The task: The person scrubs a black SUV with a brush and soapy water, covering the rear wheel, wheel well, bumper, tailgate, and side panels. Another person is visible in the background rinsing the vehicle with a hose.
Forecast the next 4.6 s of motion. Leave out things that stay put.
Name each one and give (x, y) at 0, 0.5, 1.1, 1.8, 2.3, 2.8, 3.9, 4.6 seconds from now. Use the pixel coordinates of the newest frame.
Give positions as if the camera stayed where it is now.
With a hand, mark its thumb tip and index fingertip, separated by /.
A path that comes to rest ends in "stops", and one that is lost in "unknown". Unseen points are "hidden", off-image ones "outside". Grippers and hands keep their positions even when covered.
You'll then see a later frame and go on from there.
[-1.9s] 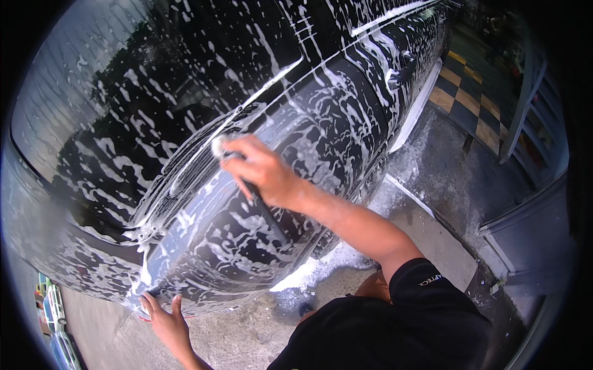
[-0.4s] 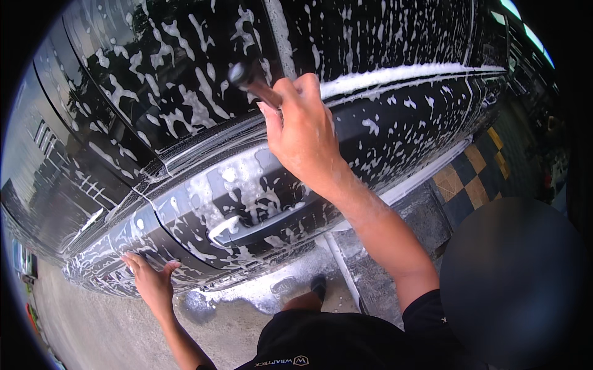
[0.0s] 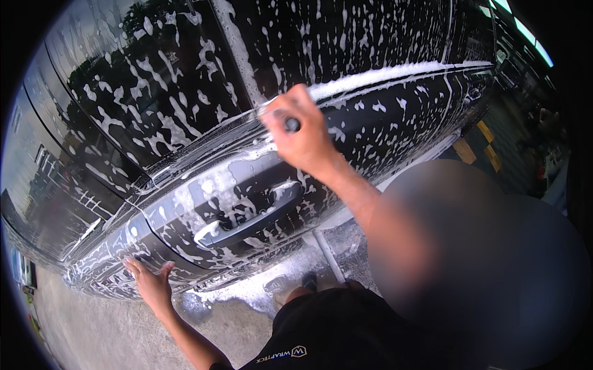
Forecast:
black-handled detailing brush: (288, 122) (384, 53) (449, 63) (436, 105) (355, 128) (357, 162) (329, 229) (242, 199)
left hand: (174, 263)/(130, 255) (258, 232)/(242, 216) (245, 207)/(242, 226) (267, 196)/(260, 214) (287, 209)/(267, 209) (226, 245)/(246, 215) (229, 245)/(246, 207) (231, 246)/(247, 210)
right hand: (269, 120)/(268, 116) (373, 66)/(375, 63) (433, 66)/(435, 65) (418, 89)/(419, 87) (329, 120)/(330, 115) (325, 174)/(324, 168) (307, 214)/(309, 216) (229, 212)/(225, 211)

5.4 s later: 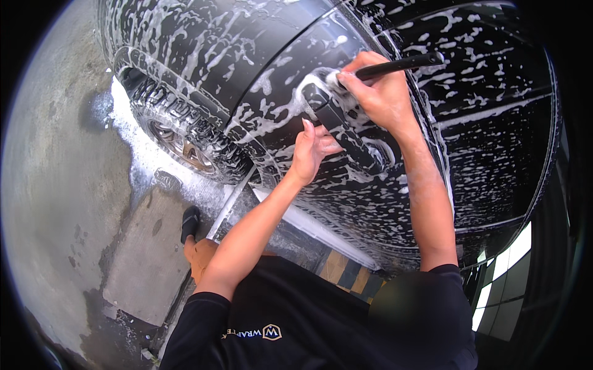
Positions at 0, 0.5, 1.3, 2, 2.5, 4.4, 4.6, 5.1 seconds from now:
black-handled detailing brush: (382, 68) (249, 132) (252, 151) outside hidden hidden hidden hidden
left hand: (301, 117)/(337, 129) (337, 135)/(341, 135) (276, 155)/(274, 145) unknown
right hand: (338, 75)/(343, 74) (298, 125)/(290, 121) (247, 140)/(248, 132) (135, 3)/outside unknown

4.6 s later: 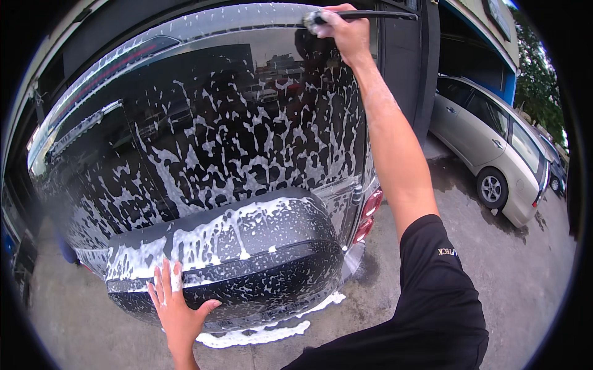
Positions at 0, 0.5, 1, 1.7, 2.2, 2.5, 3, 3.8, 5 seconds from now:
black-handled detailing brush: (359, 15) (276, 9) (155, 41) (212, 6) (167, 14) (129, 33) (87, 30) (60, 113) (29, 134)
left hand: (217, 304)/(174, 264) (186, 309)/(155, 274) (140, 318)/(111, 278) (147, 318)/(109, 281) (148, 318)/(110, 282) (120, 315)/(102, 288) (94, 318)/(85, 303) (84, 318)/(78, 302) (73, 310)/(67, 297)
right hand: (319, 15)/(318, 14) (252, 20)/(256, 19) (135, 56)/(133, 53) (188, 26)/(185, 24) (156, 12)/(158, 16) (119, 33)/(124, 32) (88, 54)/(94, 49) (61, 123)/(63, 115) (33, 143)/(35, 134)

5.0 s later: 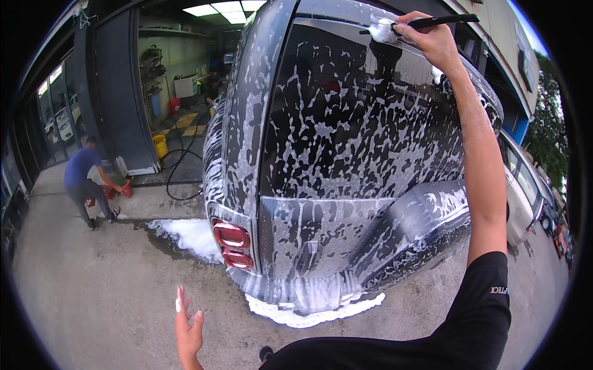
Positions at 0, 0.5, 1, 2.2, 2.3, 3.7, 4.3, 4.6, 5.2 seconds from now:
black-handled detailing brush: (424, 23) (368, 41) (301, 73) (386, 217) (389, 214) (386, 210) (347, 212) (348, 218) (307, 233)
left hand: (203, 313)/(180, 288) (189, 317)/(171, 294) (224, 348)/(211, 342) outside outside outside (171, 320)/(161, 308) (172, 316)/(163, 304) (171, 336)/(161, 325)

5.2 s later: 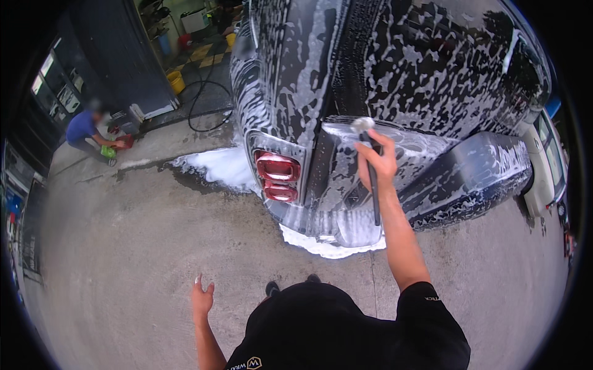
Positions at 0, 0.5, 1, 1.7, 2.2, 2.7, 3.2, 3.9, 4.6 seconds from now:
black-handled detailing brush: (372, 169) (400, 168) (420, 160) (388, 152) (424, 159) (349, 174) (389, 178) (443, 179) (458, 170)
left hand: (212, 284)/(200, 274) (210, 312)/(197, 307) (202, 286)/(190, 279) (203, 295)/(191, 290) (76, 178)/(71, 177) (276, 156)/(245, 119) (321, 131)/(273, 99) (318, 129)/(277, 96) (322, 137)/(275, 101)
right hand: (367, 150)/(366, 142) (394, 143)/(391, 137) (423, 143)/(424, 138) (383, 134)/(382, 130) (415, 147)/(414, 144) (348, 152)/(350, 142) (386, 152)/(391, 145) (443, 153)/(448, 150) (450, 147)/(453, 145)

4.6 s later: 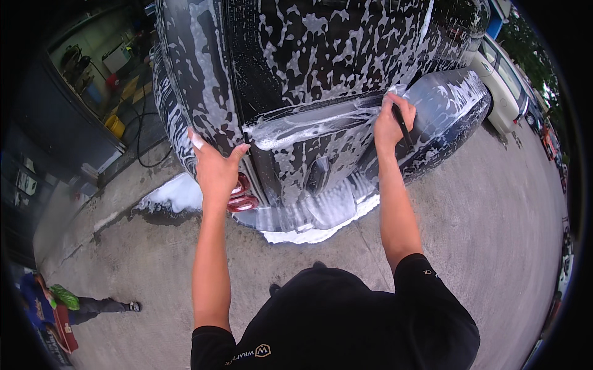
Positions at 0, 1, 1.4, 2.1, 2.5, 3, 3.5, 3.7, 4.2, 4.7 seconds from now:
black-handled detailing brush: (400, 120) (274, 210) (305, 199) (312, 219) (341, 195) (353, 187) (352, 197) (256, 201) (274, 197) (254, 189)
left hand: (246, 145)/(188, 130) (223, 158)/(194, 148) (217, 157)/(190, 151) (196, 159)/(181, 145) (191, 164)/(176, 145) (203, 160)/(186, 145) (215, 158)/(189, 123) (213, 155)/(194, 119) (194, 149)/(193, 117) (194, 150)/(193, 117)
right hand: (383, 101)/(386, 97) (265, 191)/(263, 187) (301, 182)/(302, 176) (302, 202)/(304, 200) (324, 185)/(322, 186) (335, 179)/(334, 179) (329, 179)/(331, 176) (238, 179)/(239, 172) (260, 174)/(264, 169) (250, 172)/(253, 164)

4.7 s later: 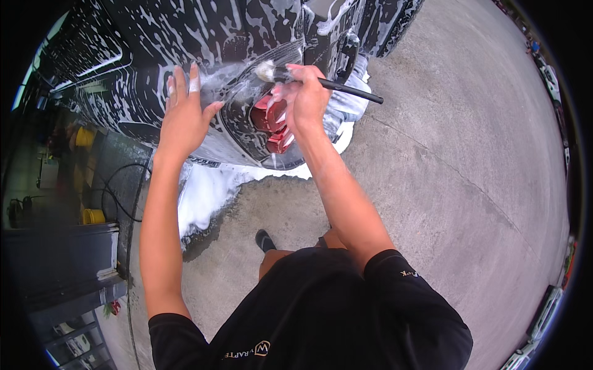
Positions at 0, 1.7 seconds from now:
black-handled detailing brush: (322, 83) (284, 175)
left hand: (213, 100)/(190, 66) (138, 71)/(127, 72)
right hand: (309, 67)/(302, 62) (276, 159)/(275, 156)

